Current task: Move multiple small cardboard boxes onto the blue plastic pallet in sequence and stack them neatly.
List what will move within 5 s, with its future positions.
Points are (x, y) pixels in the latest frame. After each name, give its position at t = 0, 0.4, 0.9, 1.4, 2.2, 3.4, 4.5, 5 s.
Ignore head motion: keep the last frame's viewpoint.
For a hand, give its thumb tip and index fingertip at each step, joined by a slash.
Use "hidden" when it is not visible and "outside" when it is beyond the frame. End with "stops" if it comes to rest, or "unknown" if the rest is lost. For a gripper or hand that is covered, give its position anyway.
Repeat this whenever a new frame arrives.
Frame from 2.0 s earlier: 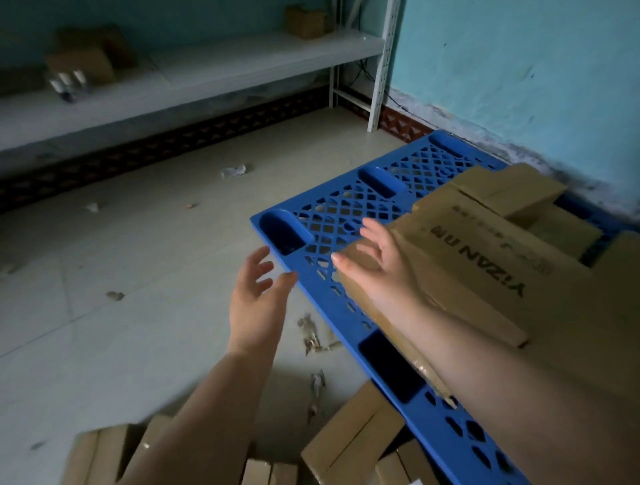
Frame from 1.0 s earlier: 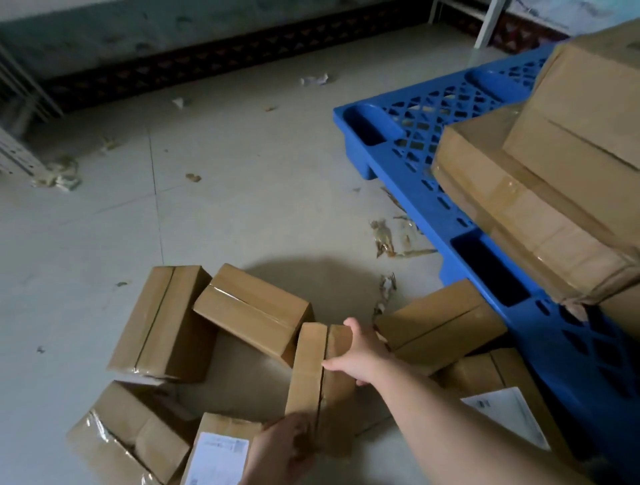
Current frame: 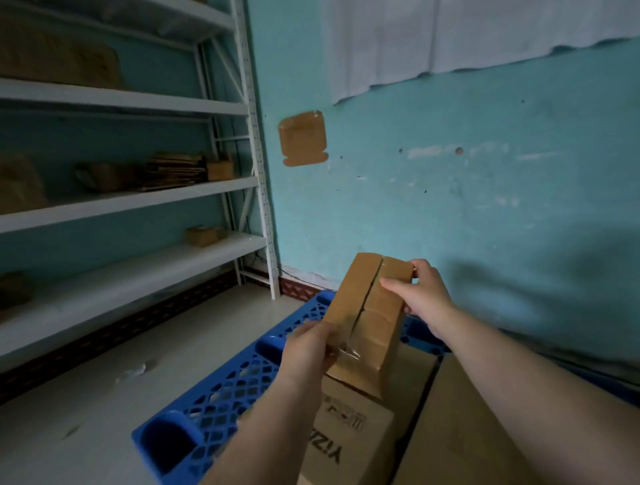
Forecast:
small cardboard box with wrinkled taped seam: (365, 320) (397, 342) (382, 369) (387, 377) stops
small plain cardboard box: hidden hidden hidden hidden outside (311, 321) (458, 411) (447, 416)
left hand: (335, 331)/(336, 328) (379, 347)/(352, 339) (371, 391)/(362, 377) (171, 458)/(161, 435) outside (292, 330)/(285, 311) (434, 416)/(412, 388) (154, 386)/(140, 363)
right hand: (378, 277)/(397, 265) (404, 320)/(423, 303) outside/(401, 446) (186, 449)/(198, 400) outside (310, 340)/(335, 320) (446, 409)/(473, 414) (216, 373)/(244, 330)

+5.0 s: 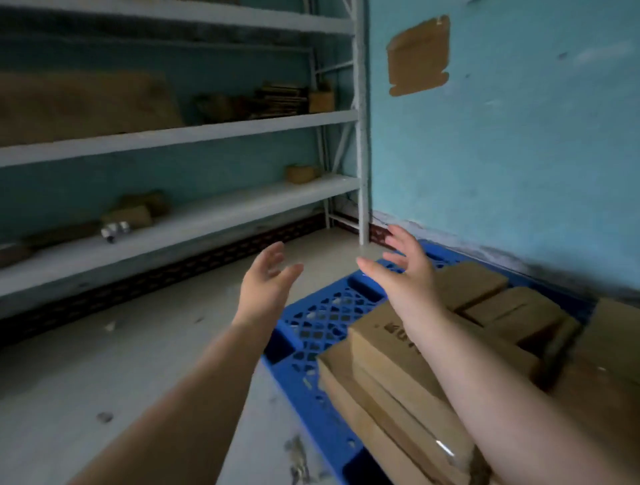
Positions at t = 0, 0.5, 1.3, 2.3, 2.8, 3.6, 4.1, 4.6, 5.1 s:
left hand: (298, 260)/(282, 241) outside outside outside unknown
right hand: (358, 258)/(386, 223) outside outside outside unknown

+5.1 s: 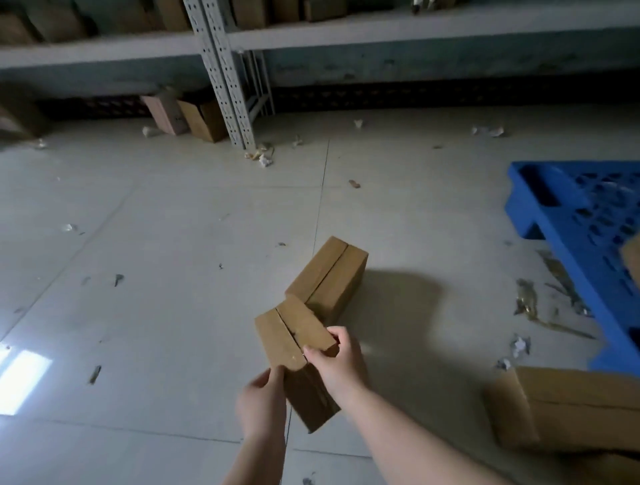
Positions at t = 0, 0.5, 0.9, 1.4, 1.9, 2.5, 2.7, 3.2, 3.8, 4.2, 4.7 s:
small dented cardboard box with shiny tape: (300, 358) outside hidden hidden hidden hidden hidden hidden hidden hidden hidden
small cardboard box with dark centre seam: (328, 277) (328, 277) (328, 277) (328, 277) (328, 277) (328, 277) (328, 277) (328, 277) (331, 273) (356, 248) outside
left hand: (278, 365)/(292, 375) outside unknown
right hand: (304, 342)/(321, 327) outside unknown

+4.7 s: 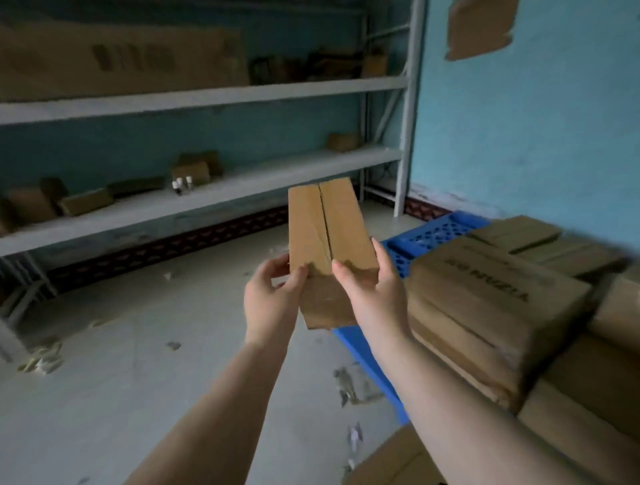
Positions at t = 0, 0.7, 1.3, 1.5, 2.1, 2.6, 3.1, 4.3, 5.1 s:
small cardboard box with dark centre seam: (330, 245) outside (631, 347) (619, 332) (619, 322) (606, 332) stops
small cardboard box with taped centre seam: (398, 462) (398, 462) (398, 462) (398, 462) (398, 462) (398, 462) (388, 478) outside outside
left hand: (301, 263)/(299, 254) outside (629, 360)/(581, 326) (619, 351)/(563, 311) (584, 335)/(563, 306) (384, 410)/(372, 394) outside/(369, 471) outside outside
right hand: (334, 256)/(369, 231) outside outside (622, 344)/outside (626, 319)/outside (419, 420)/(432, 408) outside outside outside

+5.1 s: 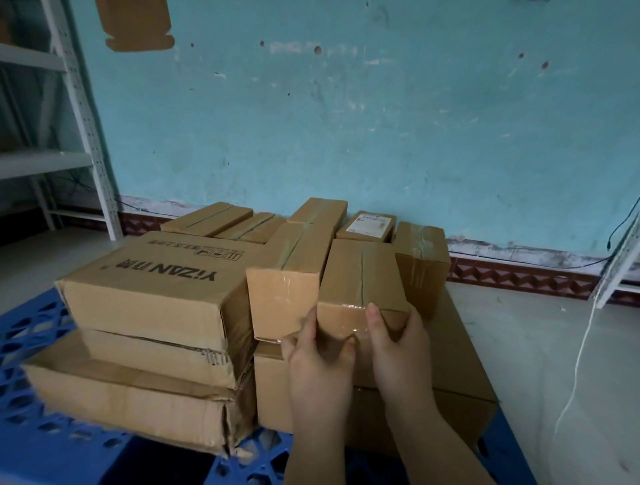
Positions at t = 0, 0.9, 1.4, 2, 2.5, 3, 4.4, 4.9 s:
small cardboard box with white label across seam: outside outside outside (65, 377) (462, 157) (478, 285) (426, 301) (430, 290)
left hand: (354, 332)/(317, 296) outside outside (42, 450)/(56, 377) (502, 176)/(391, 168) (486, 305)/(442, 279) (394, 332)/(368, 296) outside
right hand: (369, 303)/(387, 293) outside outside outside/(136, 363) (546, 193)/(512, 155) (488, 300)/(518, 272) (417, 286)/(461, 251) outside

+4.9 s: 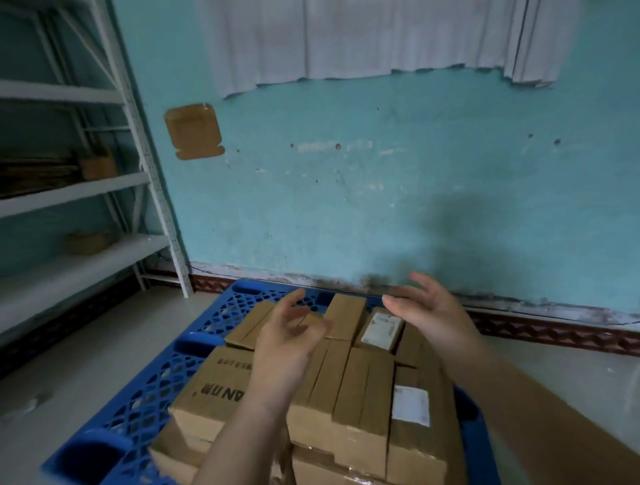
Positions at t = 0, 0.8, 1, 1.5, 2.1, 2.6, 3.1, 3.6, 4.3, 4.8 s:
small narrow cardboard box: (252, 324) (252, 324) (252, 324) (252, 324) (252, 324) (252, 324) (259, 327) (267, 325) (272, 320) (272, 320)
YiZAN printed cardboard box: (220, 395) (220, 395) (220, 395) (220, 395) (220, 395) (220, 395) (220, 395) (220, 395) (248, 373) (249, 356)
left hand: (329, 311)/(309, 284) outside outside (172, 31)/(174, 46) (198, 130)/(203, 138) (236, 222)/(238, 222) (246, 334)/(237, 328) (257, 318)/(256, 315) (232, 354)/(226, 347) (287, 320)/(281, 307)
right hand: (381, 297)/(402, 268) outside outside (278, 50)/(308, 68) (263, 135)/(295, 148) (273, 231)/(293, 234) (259, 344)/(278, 327) (270, 329)/(292, 314) (236, 409)/(239, 361) (289, 331)/(314, 309)

